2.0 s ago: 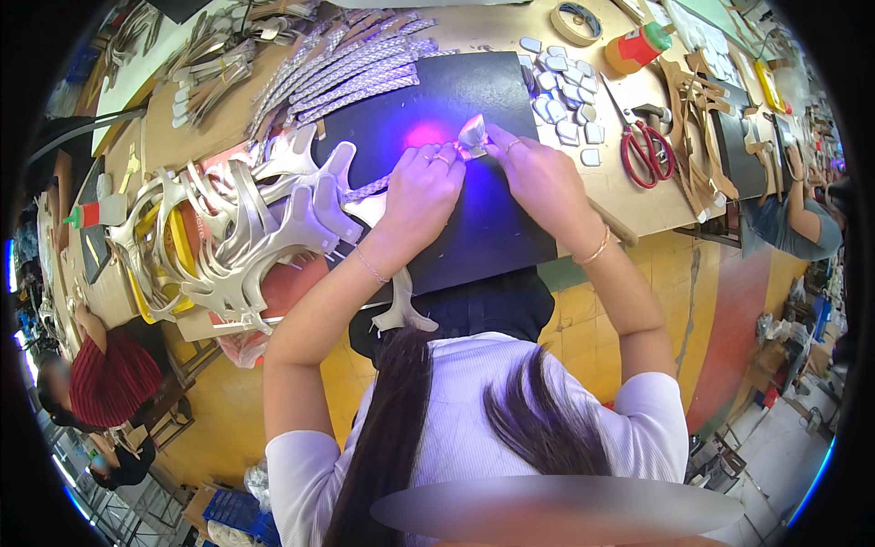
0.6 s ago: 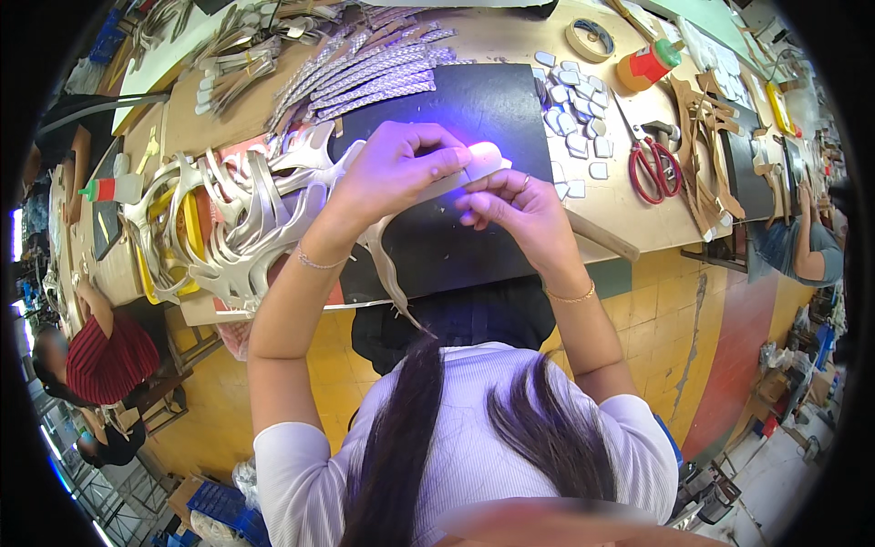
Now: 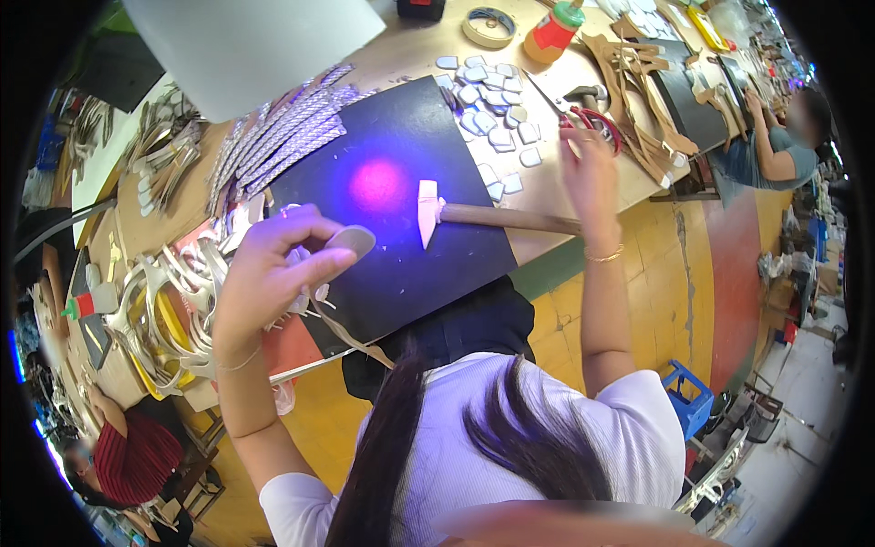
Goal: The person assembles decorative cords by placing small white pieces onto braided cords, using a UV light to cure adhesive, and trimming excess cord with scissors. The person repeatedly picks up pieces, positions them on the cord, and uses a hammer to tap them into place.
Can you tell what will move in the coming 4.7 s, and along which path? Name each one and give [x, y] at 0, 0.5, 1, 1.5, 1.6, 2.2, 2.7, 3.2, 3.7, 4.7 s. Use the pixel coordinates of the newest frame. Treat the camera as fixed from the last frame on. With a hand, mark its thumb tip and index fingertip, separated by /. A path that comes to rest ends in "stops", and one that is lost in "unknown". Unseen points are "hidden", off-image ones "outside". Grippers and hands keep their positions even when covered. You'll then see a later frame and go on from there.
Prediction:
red-handled scissors: [574, 120] [600, 115] [327, 315] [331, 308] [333, 305] [345, 298] [334, 302] [344, 297] [383, 248] [579, 155]
silver sandal upper with attached braid: [312, 273] [259, 289] [266, 309] [271, 302] [271, 300] [277, 292] [280, 291] [278, 292] [271, 301] [330, 267]
left hand: [350, 252]/[341, 233] [229, 276]/[233, 262] [224, 301]/[226, 281] [232, 291]/[232, 275] [233, 288]/[233, 274] [238, 279]/[237, 267] [246, 279]/[244, 263] [241, 277]/[243, 265] [234, 291]/[234, 285] [363, 207]/[368, 192]
right hand: [558, 149]/[562, 132] [601, 139]/[607, 117] [356, 351]/[369, 304] [358, 353]/[372, 308] [359, 351]/[373, 305] [352, 341]/[388, 300] [361, 351]/[381, 308] [356, 353]/[385, 298] [373, 313]/[396, 251] [578, 165]/[595, 149]

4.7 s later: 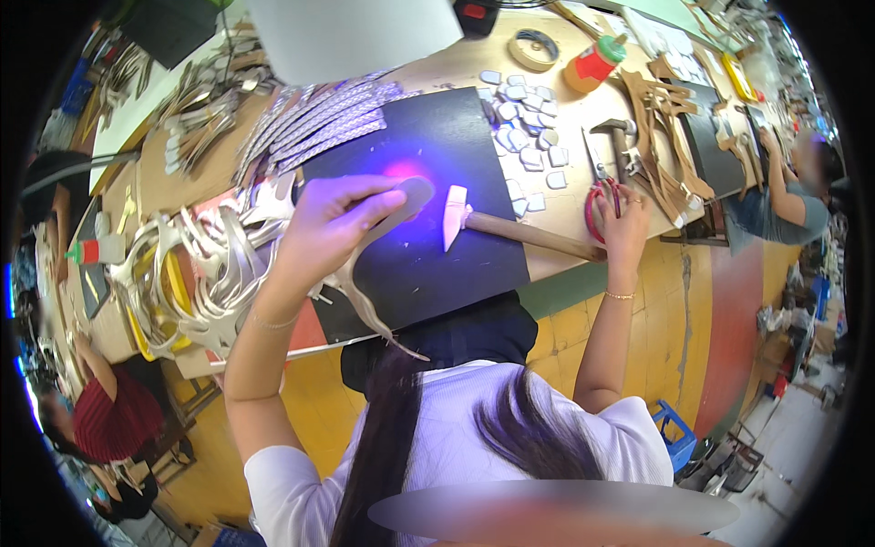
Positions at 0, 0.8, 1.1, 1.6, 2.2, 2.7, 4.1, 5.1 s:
silver sandal upper with attached braid: [353, 253] [353, 248] [390, 227] [719, 168] [671, 126] [651, 117] [657, 135] [657, 135]
plain silver sandal upper: hidden hidden hidden hidden hidden hidden [301, 271] [265, 281]
left hand: [397, 200]/[402, 186] [284, 224]/[262, 185] [290, 253]/[285, 227] [241, 287]/[227, 264] [229, 281]/[215, 260] [225, 302]/[211, 285] [227, 317]/[219, 324] [154, 314]/[148, 304]
right hand: [599, 194]/[617, 181] [364, 253]/[366, 255] [406, 261]/[404, 230] [706, 141]/[714, 135] [710, 183]/[716, 180] [655, 113]/[658, 127] [537, 198]/[539, 174] [458, 202]/[467, 181]

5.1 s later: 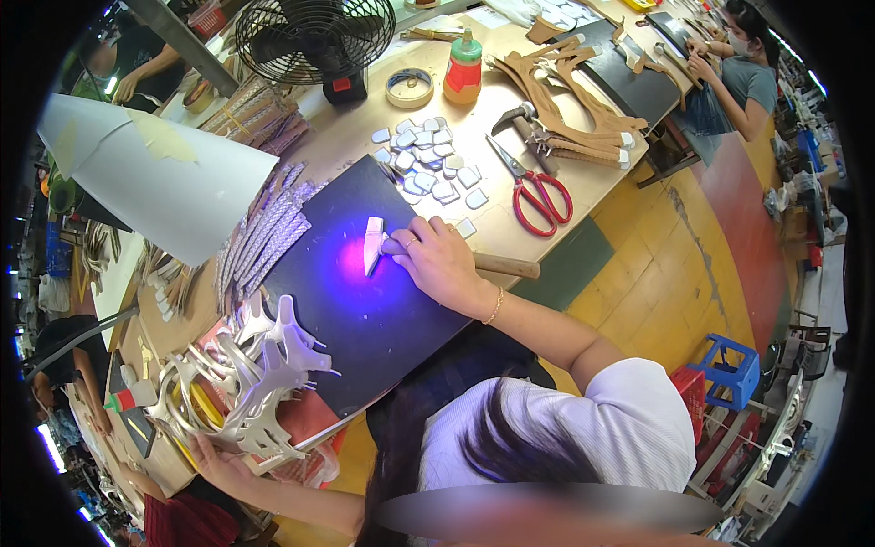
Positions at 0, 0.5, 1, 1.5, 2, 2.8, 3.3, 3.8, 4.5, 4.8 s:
wooden-handled hammer: [451, 256] [438, 248] [416, 254] [416, 254] [416, 254] [416, 254] [416, 254] [416, 254] [409, 244] [415, 216]
plain silver sandal upper: [280, 383] [299, 324] [315, 330] [325, 325] [326, 329] [321, 324] [327, 329] [329, 331] [315, 340] [316, 342]
silver braided cord: hidden hidden hidden [277, 259] [276, 255] [307, 250] [305, 253] [303, 217] [393, 209] [404, 184]
left hand: [196, 436]/[189, 429] [314, 297]/[311, 280] [331, 300]/[325, 273] [377, 286]/[349, 267] [381, 290]/[352, 271] [369, 291]/[353, 269] [366, 302]/[353, 272] [380, 304]/[351, 276] [344, 306]/[334, 271] [359, 309]/[351, 279]
right hand: [400, 259]/[399, 238] [395, 245]/[395, 221] [460, 220]/[463, 207] [303, 238]/[300, 229] [315, 236]/[313, 228] [339, 235]/[330, 231] [338, 230]/[334, 225] [325, 225]/[334, 228] [412, 223]/[412, 228] [410, 195]/[405, 197]

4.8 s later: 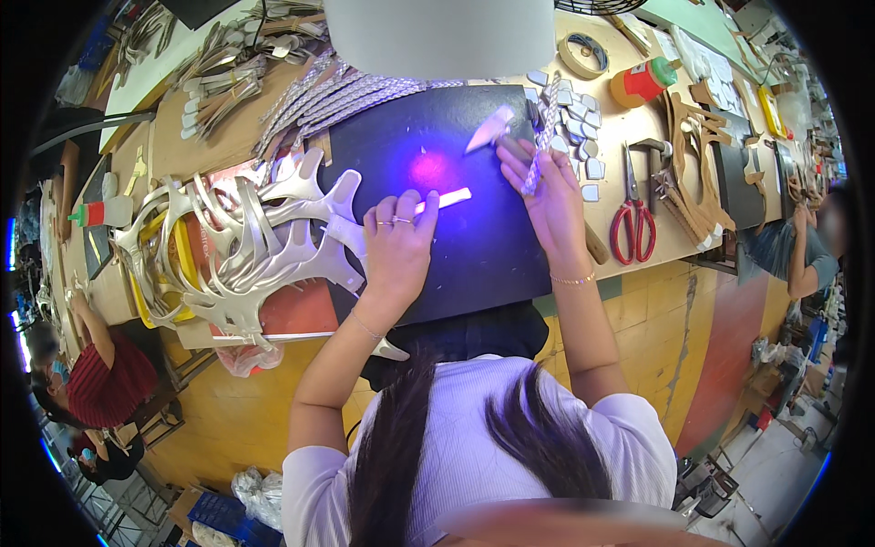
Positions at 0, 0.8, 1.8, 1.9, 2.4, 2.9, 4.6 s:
red-handled scissors: [633, 208] [633, 208] [633, 208] [633, 208] [633, 208] [633, 208] [579, 291]
plain silver sandal upper: [355, 237] [372, 244] [370, 244] [367, 245] [364, 245] [362, 245] [421, 310]
silver braided cord: [543, 137] [407, 201] [412, 205] [412, 206] [411, 208] [410, 208] [479, 211]
left hand: [420, 225]/[432, 191] [449, 254]/[460, 214] [449, 245]/[456, 213] [443, 243]/[457, 212] [444, 240]/[456, 211] [449, 227]/[459, 201] [511, 230]/[508, 206]
right hand: [543, 150]/[534, 148] [442, 195]/[442, 186] [483, 221]/[483, 186] [478, 221]/[480, 186] [477, 223]/[477, 192] [475, 218]/[475, 195] [575, 335]/[555, 297]

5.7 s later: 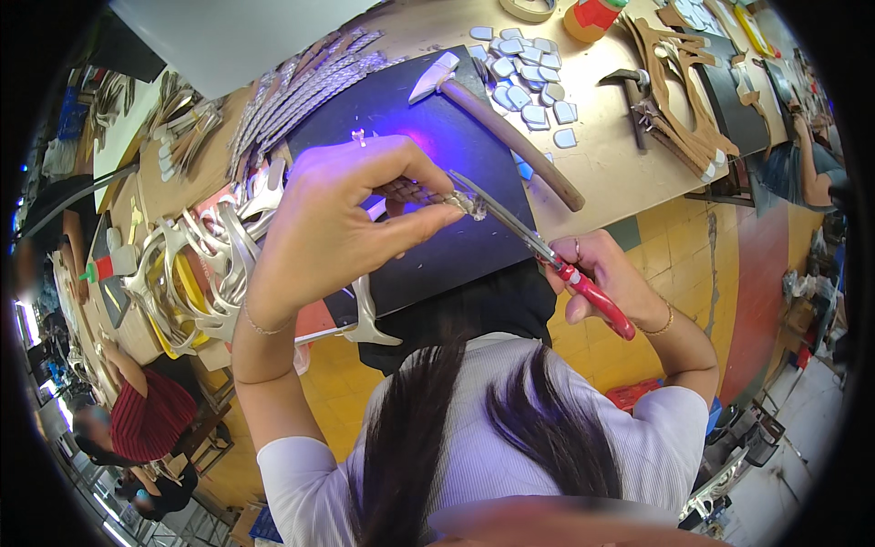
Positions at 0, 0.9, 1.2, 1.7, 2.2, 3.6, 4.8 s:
red-handled scissors: [554, 260] [509, 225] [509, 225] [513, 224] [528, 225] [631, 169] [631, 170]
plain silver sandal upper: [355, 280] [355, 280] [355, 280] [355, 280] [355, 280] [333, 241] [330, 249]
silver braided cord: [410, 194] [462, 223] [475, 223] [473, 227] [474, 227] [375, 197] [362, 206]
left hand: [450, 212]/[437, 188] [453, 151]/[435, 137] [465, 150]/[444, 136] [471, 155]/[450, 139] [473, 155]/[458, 141] [420, 179]/[418, 167] [405, 184]/[405, 169]
right hand: [551, 329]/[567, 286] [499, 300]/[507, 254] [496, 296]/[511, 258] [492, 299]/[517, 255] [491, 281]/[527, 254] [624, 194]/[655, 174] [440, 227]/[431, 177]

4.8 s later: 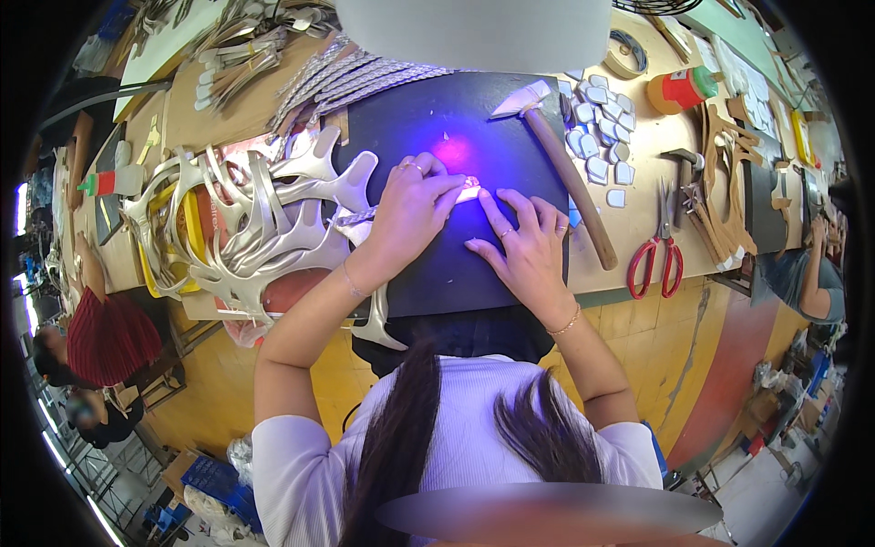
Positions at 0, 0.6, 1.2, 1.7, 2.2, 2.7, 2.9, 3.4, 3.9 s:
small white end tab: [615, 198] [615, 198] [615, 198] [615, 198] [615, 198] [622, 196] [623, 178] [491, 187] [486, 188]
right hand: [475, 245]/[483, 194] [475, 244]/[483, 194] [475, 243]/[484, 195] [477, 243]/[483, 195] [618, 199]/[622, 186] [630, 198]/[625, 171] [614, 182]/[616, 160] [491, 182]/[492, 177] [488, 187]/[490, 181]

